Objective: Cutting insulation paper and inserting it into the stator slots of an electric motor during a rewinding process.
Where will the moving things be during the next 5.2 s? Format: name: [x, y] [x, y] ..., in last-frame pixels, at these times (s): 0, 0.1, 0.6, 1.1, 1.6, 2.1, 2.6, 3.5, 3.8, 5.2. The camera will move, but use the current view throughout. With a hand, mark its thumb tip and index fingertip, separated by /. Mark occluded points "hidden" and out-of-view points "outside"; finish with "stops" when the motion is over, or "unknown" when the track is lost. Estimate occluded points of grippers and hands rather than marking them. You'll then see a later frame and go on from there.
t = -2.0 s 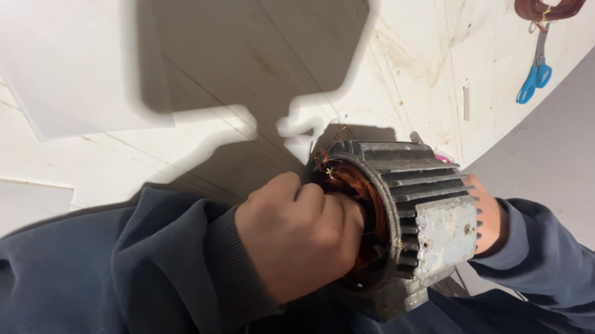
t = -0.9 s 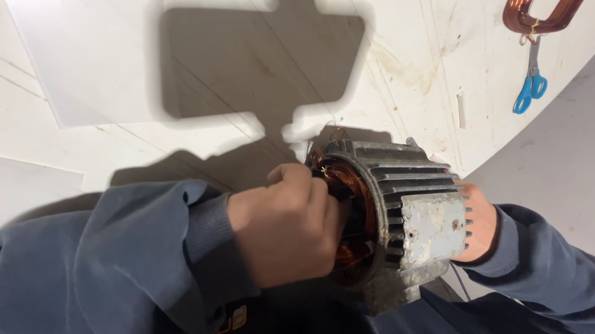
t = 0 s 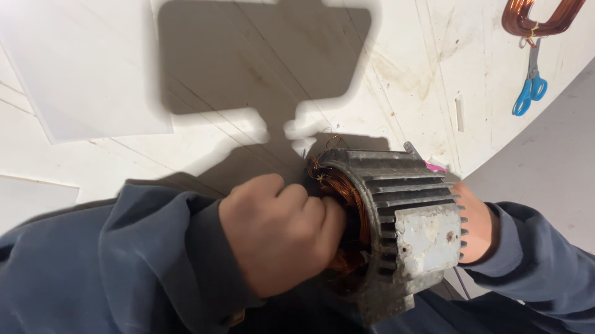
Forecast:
grey finned motor stator with copper windings: [386, 230] [387, 231] [381, 218] [341, 208] [399, 210] [397, 223] [406, 230] [391, 228] [389, 230] [392, 263]
left hand: [313, 225]/[300, 225] [311, 225]/[299, 225] [310, 211]/[315, 203] [312, 202]/[302, 197] [312, 203]/[295, 189] [312, 222]/[321, 190] [314, 217]/[316, 196] [295, 247]/[328, 204] [299, 236]/[325, 208] [316, 319]/[341, 277]
right hand: [412, 233]/[397, 226] [412, 234]/[397, 226] [396, 226]/[373, 209] [246, 168]/[183, 112] [298, 100]/[286, 90] [475, 225]/[452, 210] [474, 247]/[456, 234] [446, 214]/[416, 207] [454, 203]/[432, 203] [427, 266]/[421, 260]

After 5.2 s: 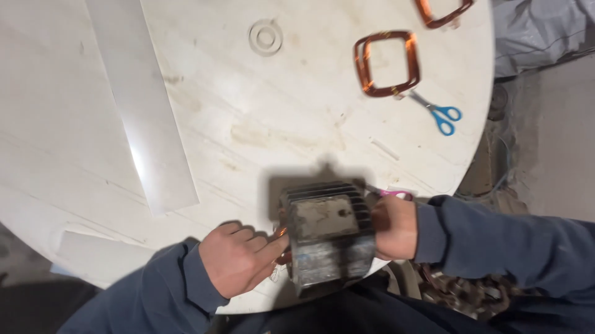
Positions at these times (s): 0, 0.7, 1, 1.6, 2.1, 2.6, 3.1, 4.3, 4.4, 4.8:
grey finned motor stator with copper windings: [327, 237] [337, 251] [342, 257] [337, 256] [337, 256] [333, 252] [329, 248] [334, 249] stops
left hand: [271, 261]/[284, 237] [284, 287]/[293, 269] [286, 293]/[298, 275] [278, 293]/[294, 279] [281, 298]/[299, 271] [280, 295]/[298, 260] [275, 288]/[291, 267] [281, 275]/[293, 260] [281, 277]/[295, 260] [284, 281]/[294, 265]
right hand: [367, 246]/[359, 240] [374, 265]/[377, 253] [376, 275]/[365, 259] [371, 278]/[353, 263] [367, 285]/[348, 265] [363, 283]/[346, 256] [361, 281]/[347, 255] [372, 274]/[384, 258] [367, 274]/[377, 259] [369, 276]/[366, 258]

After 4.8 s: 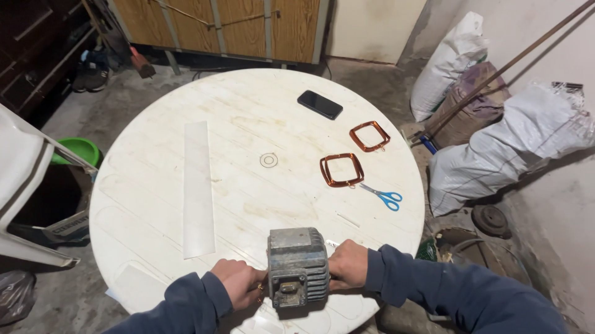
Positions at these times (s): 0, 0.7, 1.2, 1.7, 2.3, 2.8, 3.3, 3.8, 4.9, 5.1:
grey finned motor stator with copper windings: [297, 267] [296, 268] [295, 271] [294, 274] [294, 269] [295, 265] [295, 268] [293, 270] [291, 252] [294, 255]
left hand: [260, 291]/[268, 283] [262, 293]/[266, 270] [253, 299]/[262, 279] [254, 300]/[254, 285] [254, 296]/[257, 279] [252, 294]/[267, 274] [251, 293]/[268, 273] [252, 293]/[260, 280] [254, 293]/[258, 276] [257, 294]/[264, 275]
right hand: [323, 289]/[320, 274] [323, 286]/[328, 274] [325, 307]/[320, 289] [321, 308]/[312, 289] [318, 292]/[306, 277] [320, 288]/[319, 277] [319, 289]/[325, 281] [318, 289]/[319, 280] [323, 277]/[323, 262] [328, 283]/[327, 267]

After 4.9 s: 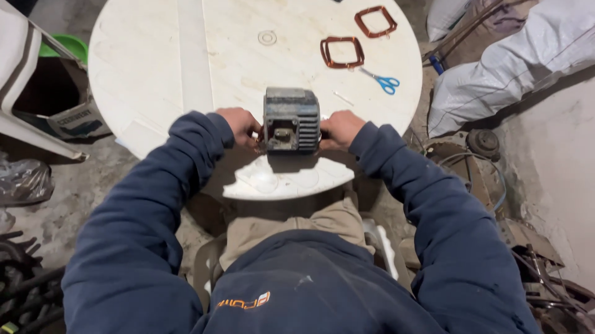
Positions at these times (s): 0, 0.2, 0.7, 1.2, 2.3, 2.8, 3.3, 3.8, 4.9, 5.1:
grey finned motor stator with copper windings: [292, 121] [295, 123] [285, 126] [259, 144] [276, 131] [285, 125] [282, 127] [285, 127] [287, 133] [284, 137]
left hand: [257, 152]/[261, 141] [259, 154]/[266, 141] [250, 145]/[256, 138] [233, 146]/[236, 138] [258, 120]/[254, 106] [259, 129]/[258, 118] [246, 135]/[245, 126] [253, 135]/[253, 124] [255, 139]/[257, 128] [246, 146]/[248, 135]
right hand: [320, 145]/[321, 133] [324, 149]/[324, 136] [321, 146]/[322, 137] [329, 144]/[330, 131] [338, 131]/[338, 120] [322, 126]/[322, 118] [324, 125]/[326, 121] [324, 127]/[328, 124] [331, 137]/[326, 128] [329, 130]/[327, 128]

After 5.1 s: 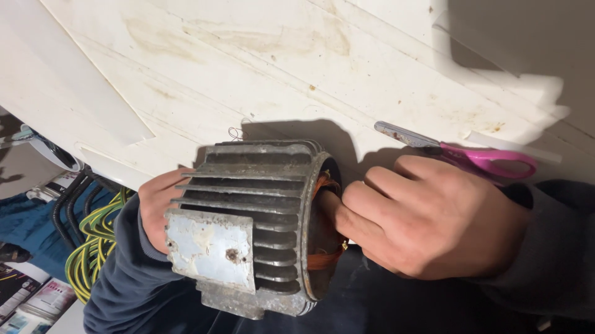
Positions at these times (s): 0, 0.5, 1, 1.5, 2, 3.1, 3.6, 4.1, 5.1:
grey finned motor stator with copper windings: [253, 227] [256, 225] [258, 228] [258, 229] [266, 236] [254, 202] [269, 200] [263, 199] [269, 183]
left hand: [216, 217]/[219, 190] [203, 213]/[225, 187] [200, 209]/[219, 188] [217, 210]/[225, 192] [231, 211]/[244, 191] [211, 146]/[246, 156] [246, 191]/[272, 175] [239, 181]/[258, 162] [238, 182]/[258, 169]
right hand: [354, 216]/[354, 203] [350, 195]/[348, 178] [361, 212]/[359, 184] [379, 199]/[364, 173] [379, 226]/[363, 185] [360, 245]/[365, 227] [365, 238]/[364, 224] [362, 237]/[354, 217] [545, 210]/[487, 180]

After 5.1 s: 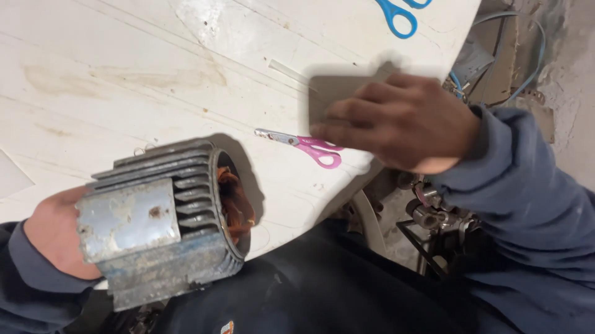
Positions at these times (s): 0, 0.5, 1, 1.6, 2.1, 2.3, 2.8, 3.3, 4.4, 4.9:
grey finned motor stator with copper windings: [165, 223] [165, 210] [159, 212] [168, 236] [162, 242] [161, 242] [171, 240] [185, 231] [186, 228] [153, 234]
left hand: [127, 235]/[148, 213] [130, 223]/[148, 194] [133, 218]/[144, 195] [138, 242]/[158, 219] [127, 248]/[145, 219] [121, 245]/[136, 215] [143, 244]/[159, 212] [157, 236]/[172, 204] [136, 220]/[158, 193] unknown
right hand: [345, 138]/[313, 131] [390, 123]/[367, 114] [387, 146]/[378, 139] [255, 200]/[241, 186] [242, 202]/[235, 188] [244, 199]/[239, 188] [241, 198]/[223, 189] [221, 181]/[231, 184] [242, 206]/[229, 196] [243, 212]/[231, 205]

